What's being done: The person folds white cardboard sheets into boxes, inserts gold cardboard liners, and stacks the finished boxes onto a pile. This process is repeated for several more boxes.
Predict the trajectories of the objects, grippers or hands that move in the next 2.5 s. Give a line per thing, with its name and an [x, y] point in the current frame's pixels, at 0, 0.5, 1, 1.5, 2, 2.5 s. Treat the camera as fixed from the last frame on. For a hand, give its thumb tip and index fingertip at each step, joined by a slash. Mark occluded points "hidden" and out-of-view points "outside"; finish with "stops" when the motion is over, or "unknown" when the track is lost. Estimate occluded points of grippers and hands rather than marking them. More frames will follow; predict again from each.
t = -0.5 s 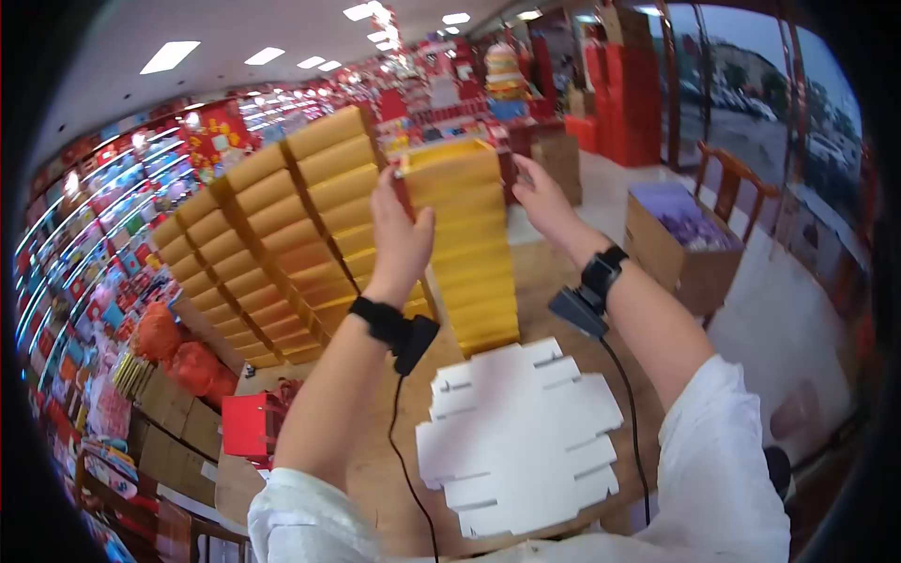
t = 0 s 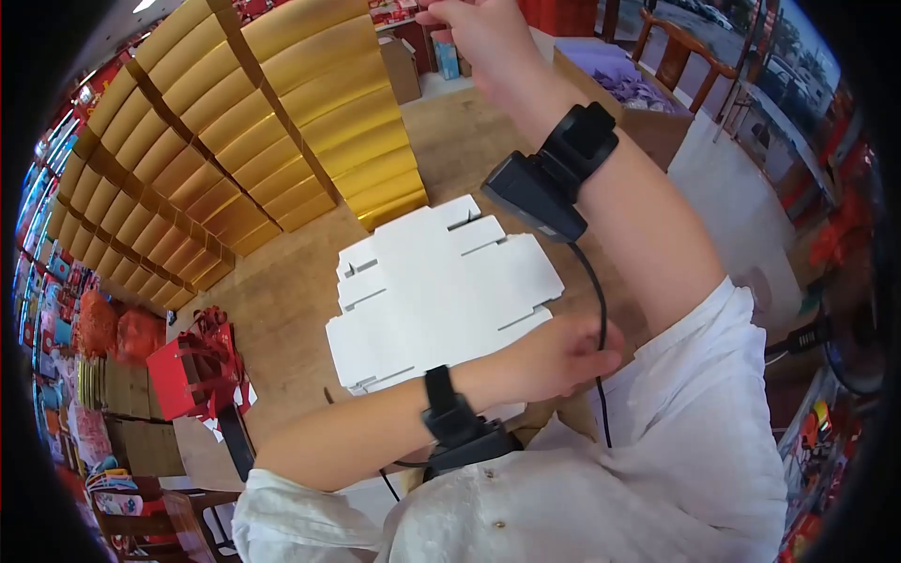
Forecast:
left hand: [609, 361]/[613, 347] [410, 458]/[419, 449] [419, 552]/[419, 549] [416, 515]/[415, 514] [420, 518]/[420, 518] [417, 526]/[416, 529]
right hand: [429, 11]/outside [612, 430]/[606, 437] [647, 515]/[644, 516] [636, 501]/[633, 502] [644, 494]/[641, 493] [627, 477]/[621, 474]

